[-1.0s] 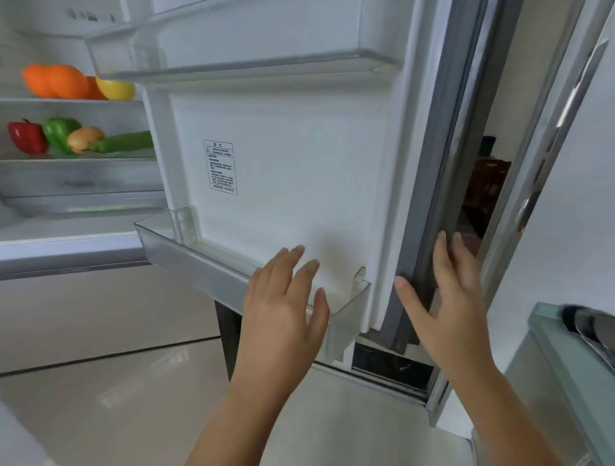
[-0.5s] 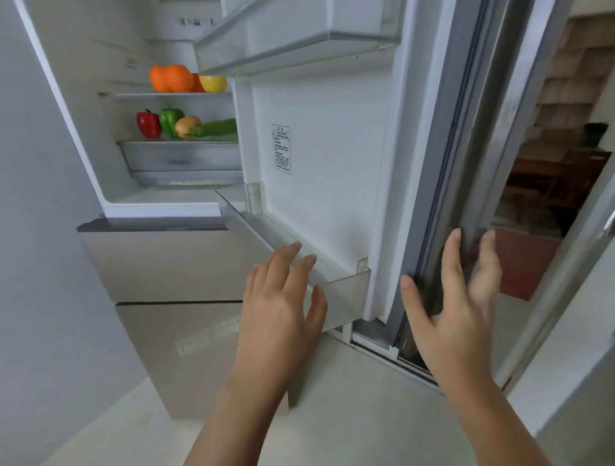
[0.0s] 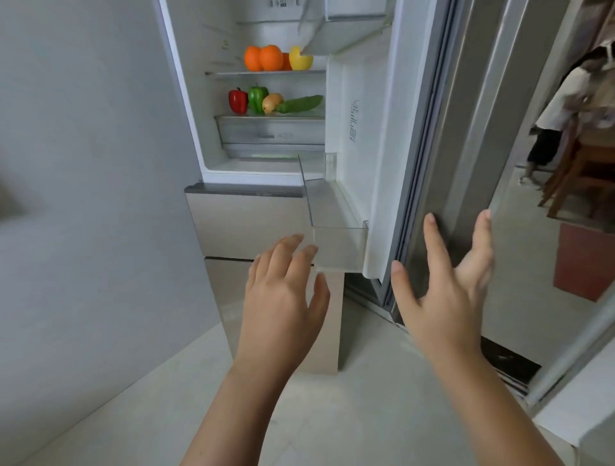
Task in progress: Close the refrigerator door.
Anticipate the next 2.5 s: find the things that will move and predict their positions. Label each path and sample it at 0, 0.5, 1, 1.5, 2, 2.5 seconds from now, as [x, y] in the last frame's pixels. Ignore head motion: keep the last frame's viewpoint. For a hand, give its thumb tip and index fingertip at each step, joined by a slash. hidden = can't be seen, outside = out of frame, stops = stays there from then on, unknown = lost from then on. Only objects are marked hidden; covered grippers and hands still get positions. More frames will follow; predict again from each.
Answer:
refrigerator door: [404, 139] [256, 150] [184, 131] [183, 121] [214, 114] [210, 115]
left hand: [316, 273]/[310, 251] [137, 321]/[142, 297] [107, 247]/[113, 235] [114, 199]/[116, 193] [143, 169]/[148, 164] [156, 164]/[160, 160]
right hand: [401, 256]/[430, 215] [231, 276]/[254, 231] [155, 227]/[165, 189] [157, 188]/[164, 166] [186, 173]/[191, 152] [183, 163]/[195, 152]

